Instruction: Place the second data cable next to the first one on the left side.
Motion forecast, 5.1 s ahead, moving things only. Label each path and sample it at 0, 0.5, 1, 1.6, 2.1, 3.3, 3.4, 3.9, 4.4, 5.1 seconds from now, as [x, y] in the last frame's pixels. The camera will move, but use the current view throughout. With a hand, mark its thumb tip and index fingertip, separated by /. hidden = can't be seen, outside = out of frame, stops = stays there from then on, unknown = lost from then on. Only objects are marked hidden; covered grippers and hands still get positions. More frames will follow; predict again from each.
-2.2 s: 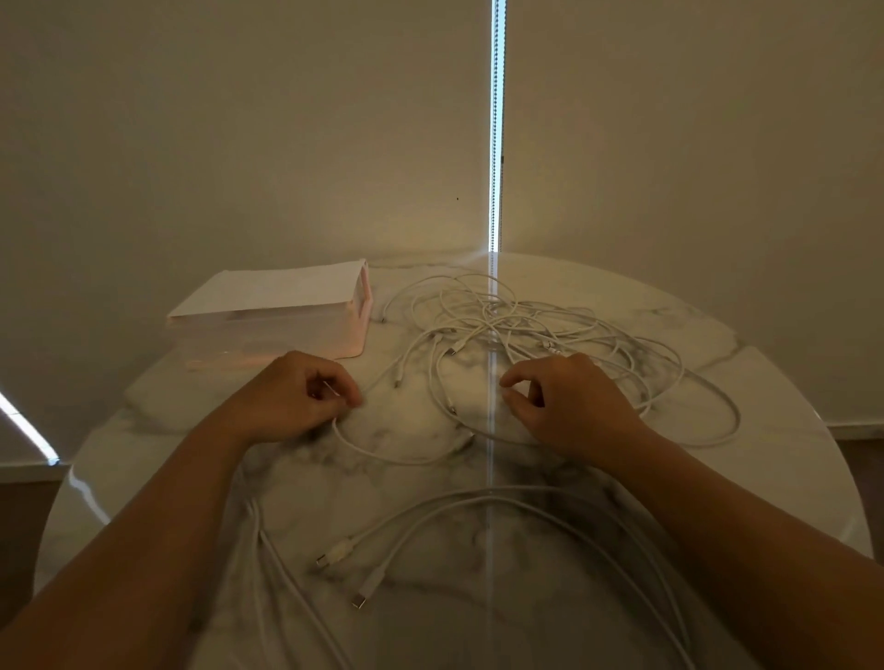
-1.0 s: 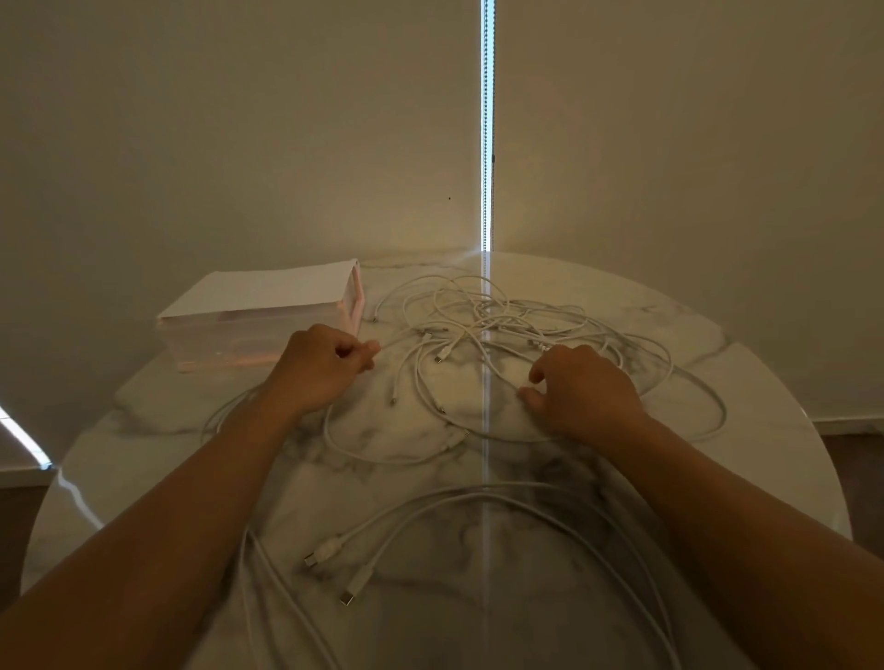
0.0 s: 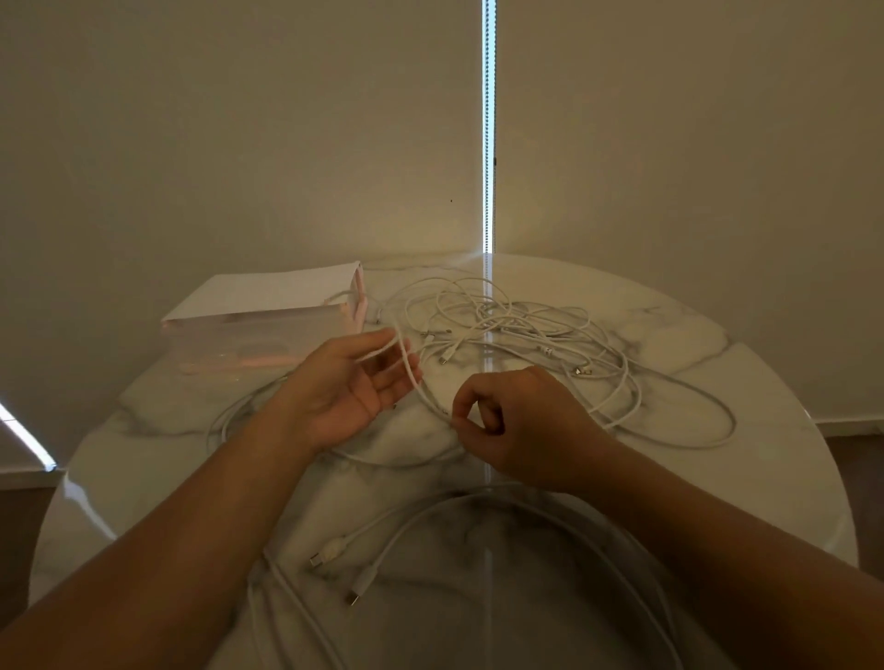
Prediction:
white data cable: [431, 405] [413, 371] [449, 367] [400, 407] [410, 455] [387, 526] [373, 547] [406, 527] [402, 522] [384, 519]
left hand: [399, 336]/[404, 336] [322, 350]/[327, 349] [291, 366]/[290, 370] [207, 392]/[203, 392] [329, 422]/[341, 414] [281, 369]/[272, 381] [282, 373]/[275, 393] [275, 369]/[286, 390] [281, 367]/[291, 387] [285, 370]/[293, 393]
right hand: [457, 421]/[457, 424] [510, 367]/[519, 378] [520, 363]/[529, 376] [521, 445]/[525, 448] [517, 462]/[521, 463] [463, 519]/[458, 508] [467, 506]/[456, 488] [580, 373]/[614, 358] [611, 372]/[633, 364] [624, 288]/[612, 285]

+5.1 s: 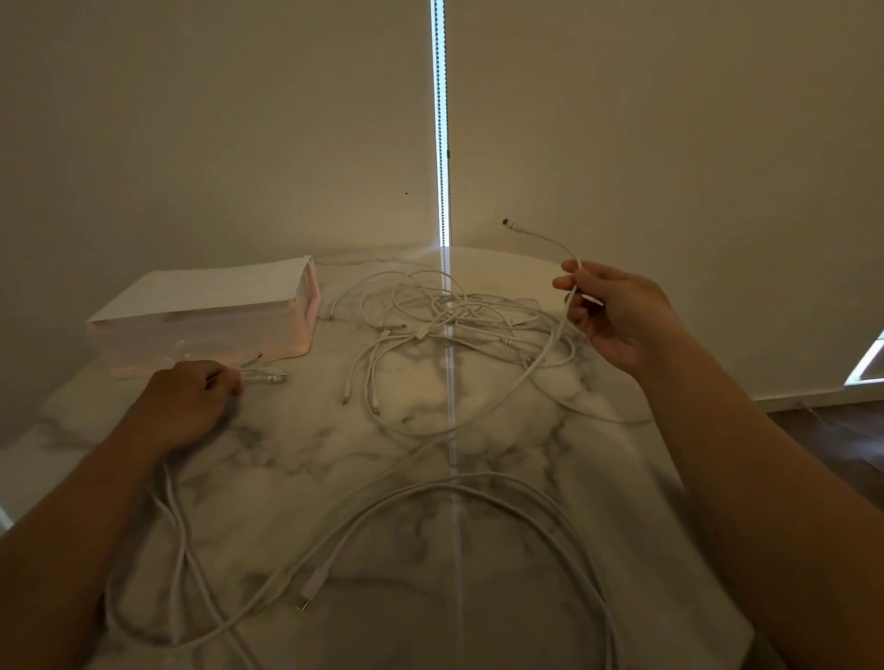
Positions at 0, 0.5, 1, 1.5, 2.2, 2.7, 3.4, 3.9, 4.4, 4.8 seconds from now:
white data cable: [338, 518] [316, 513] [317, 506] [323, 482] outside outside outside outside outside outside
right hand: [571, 278]/[559, 275] [596, 330]/[582, 337] [510, 395]/[520, 391] [497, 433]/[501, 437] [568, 414]/[606, 436] [574, 547]/[559, 522] [523, 342]/[529, 340] [525, 390]/[517, 388] [448, 464]/[443, 461] [430, 441]/[430, 445]

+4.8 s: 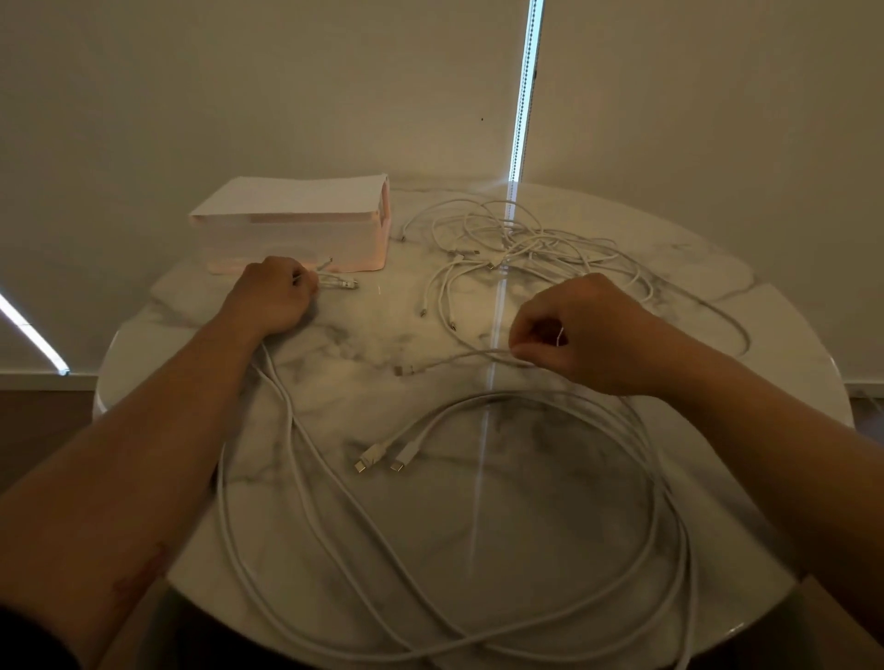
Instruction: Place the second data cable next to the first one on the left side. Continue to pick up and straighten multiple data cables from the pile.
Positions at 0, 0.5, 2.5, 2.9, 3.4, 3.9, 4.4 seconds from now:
white data cable: [490, 633] [591, 609] [479, 647] [488, 649] [422, 624] [427, 632] [486, 653]
white USB cable: [552, 659] [670, 589] [455, 622] outside [420, 580] outside [541, 663]
white USB cable: [691, 635] [697, 593] [635, 658] [652, 662] outside outside outside
left hand: [312, 274]/[311, 292] [307, 314]/[286, 308] [295, 298]/[300, 287] stops
right hand: [515, 351]/[516, 354] [493, 400]/[498, 399] [480, 542]/[500, 521] [474, 398]/[474, 390] outside/[501, 607] outside/[492, 632] [468, 389]/[472, 399]

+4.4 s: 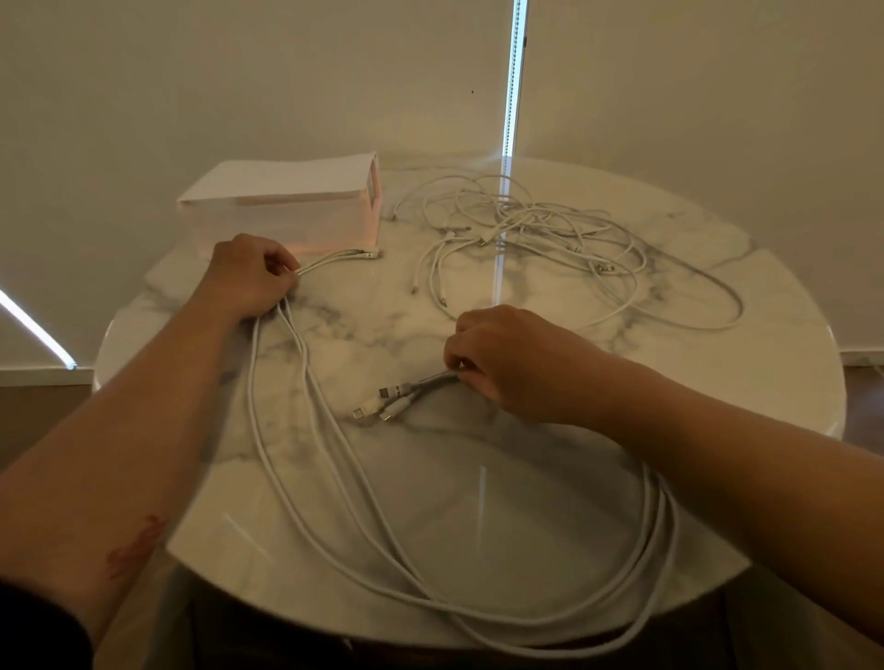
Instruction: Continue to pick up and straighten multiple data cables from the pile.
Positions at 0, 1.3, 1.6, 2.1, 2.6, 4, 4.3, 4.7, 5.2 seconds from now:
white data cable: [483, 616] [628, 447] [627, 442] [624, 433] [628, 442] stops
white data cable: hidden [502, 337] [512, 341] [510, 352] [571, 297] [567, 293] [570, 311] [590, 300] [608, 307]
white USB cable: [532, 622] [636, 455] [635, 449] stops
white USB cable: [573, 653] [659, 488] [662, 479] [652, 465] [653, 475] stops
left hand: [291, 277]/[294, 269] [395, 261]/[392, 258] [369, 252]/[360, 252] [313, 282]/[309, 273] [312, 279]/[316, 272] stops
right hand: [458, 363]/[462, 374] [511, 264]/[516, 262] [546, 248]/[546, 268] [568, 216]/[573, 213] [577, 127]/[580, 134] [594, 148]/[593, 147] [582, 152]/[555, 166] [581, 146]/[554, 165] [574, 176]/[573, 189]

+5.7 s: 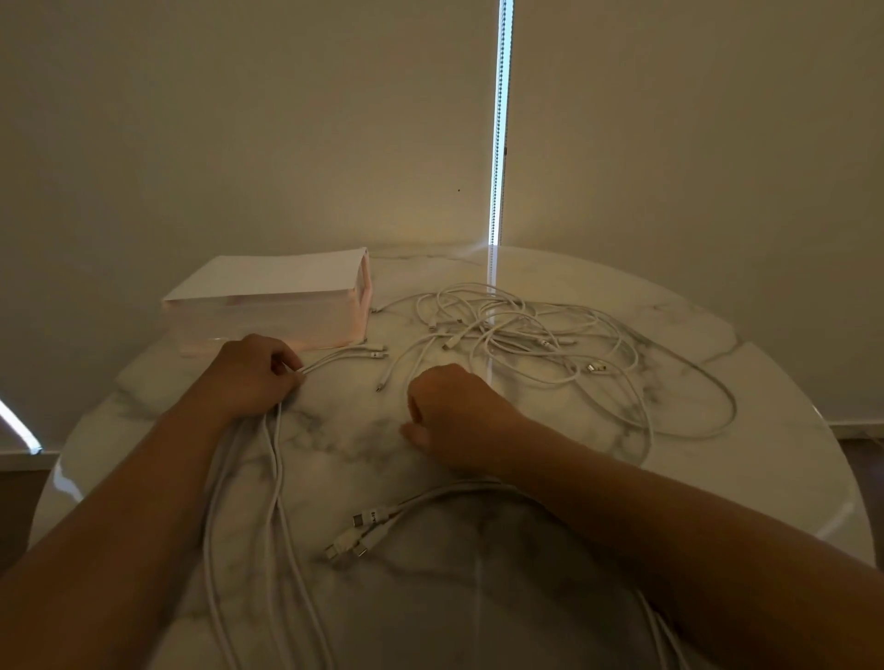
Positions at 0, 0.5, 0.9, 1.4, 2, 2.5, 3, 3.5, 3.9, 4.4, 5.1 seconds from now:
white data cable: [646, 421] [630, 399] [631, 414] [573, 390] [505, 407] [502, 447] [513, 446] [516, 430] [536, 444] [561, 466] [579, 466]
left hand: [301, 375]/[301, 370] [291, 361]/[293, 361] [360, 347]/[344, 405] [302, 368]/[285, 377] [299, 383]/[293, 375] [347, 341]/[339, 341] [503, 486]/[482, 474] [492, 491]/[495, 487] [517, 528]/[517, 522] [484, 440]/[482, 443] [487, 458]/[487, 455]
right hand: [397, 429]/[425, 419] [407, 414]/[399, 436] [367, 402]/[356, 399] [397, 469]/[403, 458] [375, 554]/[374, 536] [497, 325]/[496, 333] [494, 366]/[516, 372] [505, 361]/[513, 365] [502, 357]/[499, 351] [536, 335]/[546, 351] [533, 351]/[504, 334]

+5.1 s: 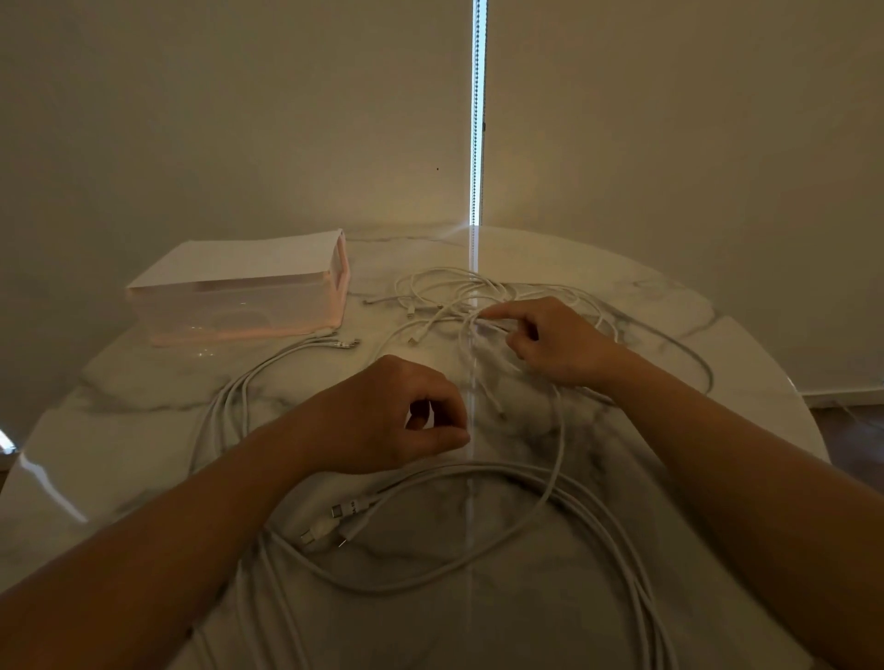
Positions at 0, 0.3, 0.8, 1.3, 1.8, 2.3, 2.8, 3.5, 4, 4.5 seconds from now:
white data cable: [561, 442] [564, 448] [565, 487] [561, 486] [577, 498] [607, 559] [629, 619] [642, 647] [626, 654] [618, 659]
left hand: [466, 437]/[466, 434] [465, 431]/[467, 427] [497, 486]/[486, 471] [461, 372]/[494, 338] [416, 367]/[451, 349] [419, 362]/[446, 352] [418, 354]/[444, 348] [428, 341]/[455, 333] [366, 333]/[383, 329] [297, 352]/[281, 341]
right hand: [513, 329]/[484, 313] [518, 340]/[495, 341] [515, 344]/[495, 343] [521, 350]/[507, 354] [563, 315]/[567, 328] [485, 332]/[534, 360] [508, 376]/[528, 380] [515, 376]/[559, 384] [513, 372]/[552, 394] [501, 356]/[551, 397]

